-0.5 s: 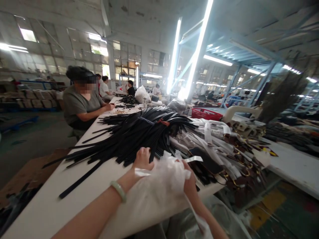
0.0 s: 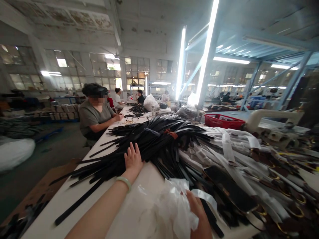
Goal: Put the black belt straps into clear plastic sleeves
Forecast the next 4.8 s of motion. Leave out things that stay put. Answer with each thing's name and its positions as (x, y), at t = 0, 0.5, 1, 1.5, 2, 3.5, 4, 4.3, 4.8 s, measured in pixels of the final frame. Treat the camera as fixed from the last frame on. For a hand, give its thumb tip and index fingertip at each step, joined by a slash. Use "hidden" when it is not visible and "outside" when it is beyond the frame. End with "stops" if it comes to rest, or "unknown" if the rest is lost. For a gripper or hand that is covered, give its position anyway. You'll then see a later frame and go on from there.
bunch of clear plastic sleeves: hidden (147, 203) (143, 190) (147, 201) stops
black belt strap: hidden hidden hidden hidden hidden (158, 154) (158, 154) (159, 155) (149, 153)
clear plastic sleeve: hidden hidden hidden hidden (89, 234) hidden hidden hidden (105, 213)
left hand: (143, 160)/(137, 144) (134, 146)/(137, 143) (143, 176)/(140, 154) (123, 180)/(121, 164) (78, 191)/(76, 193) unknown

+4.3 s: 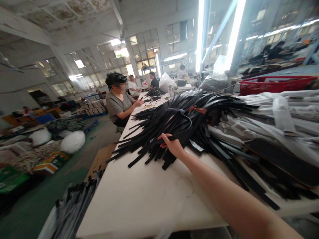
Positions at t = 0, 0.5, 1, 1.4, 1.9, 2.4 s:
black belt strap: (185, 130) (175, 129) (164, 132) (161, 134) (160, 134) (168, 132)
clear plastic sleeve: hidden (145, 176) (142, 180) (145, 181) (139, 179) (139, 180)
right hand: (162, 135)/(159, 139) (158, 143)/(162, 149) (148, 157)/(152, 158) (149, 159)/(156, 161) (149, 156)/(155, 162) (154, 143)/(160, 152)

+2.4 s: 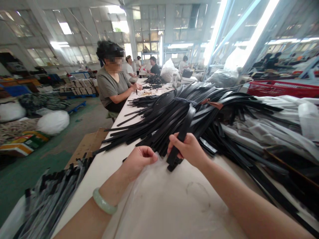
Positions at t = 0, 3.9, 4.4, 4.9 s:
black belt strap: (186, 125) hidden hidden (177, 135)
clear plastic sleeve: (140, 186) hidden hidden (165, 156)

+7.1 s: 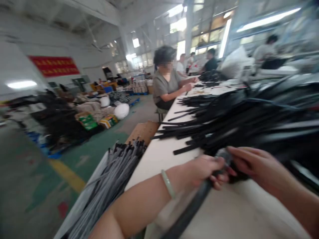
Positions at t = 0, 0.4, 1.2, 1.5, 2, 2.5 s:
black belt strap: (212, 178) (212, 179) (196, 185) (126, 203) (94, 193) hidden
clear plastic sleeve: (202, 193) (206, 185) (196, 185) (126, 203) (94, 193) hidden
left hand: (230, 163)/(235, 178) (233, 161)/(233, 172) (224, 182)/(223, 190) (123, 209)/(118, 220) (115, 180)/(105, 188) unknown

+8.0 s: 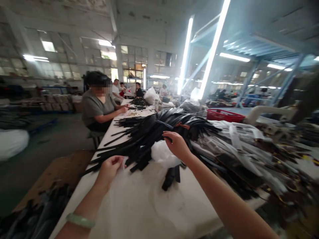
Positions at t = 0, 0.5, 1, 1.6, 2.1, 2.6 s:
clear plastic sleeve: (119, 186) (115, 186) (118, 190) (118, 188) (120, 188) (119, 192)
left hand: (127, 158)/(124, 158) (126, 160)/(121, 156) (128, 163)/(124, 160) (130, 164)/(125, 159) (132, 166)/(128, 163) (133, 167)/(128, 163)
right hand: (166, 139)/(161, 136) (156, 153)/(156, 141) (162, 148)/(160, 147) (156, 138)/(153, 138) (149, 157)/(145, 155) (142, 160)/(145, 163)

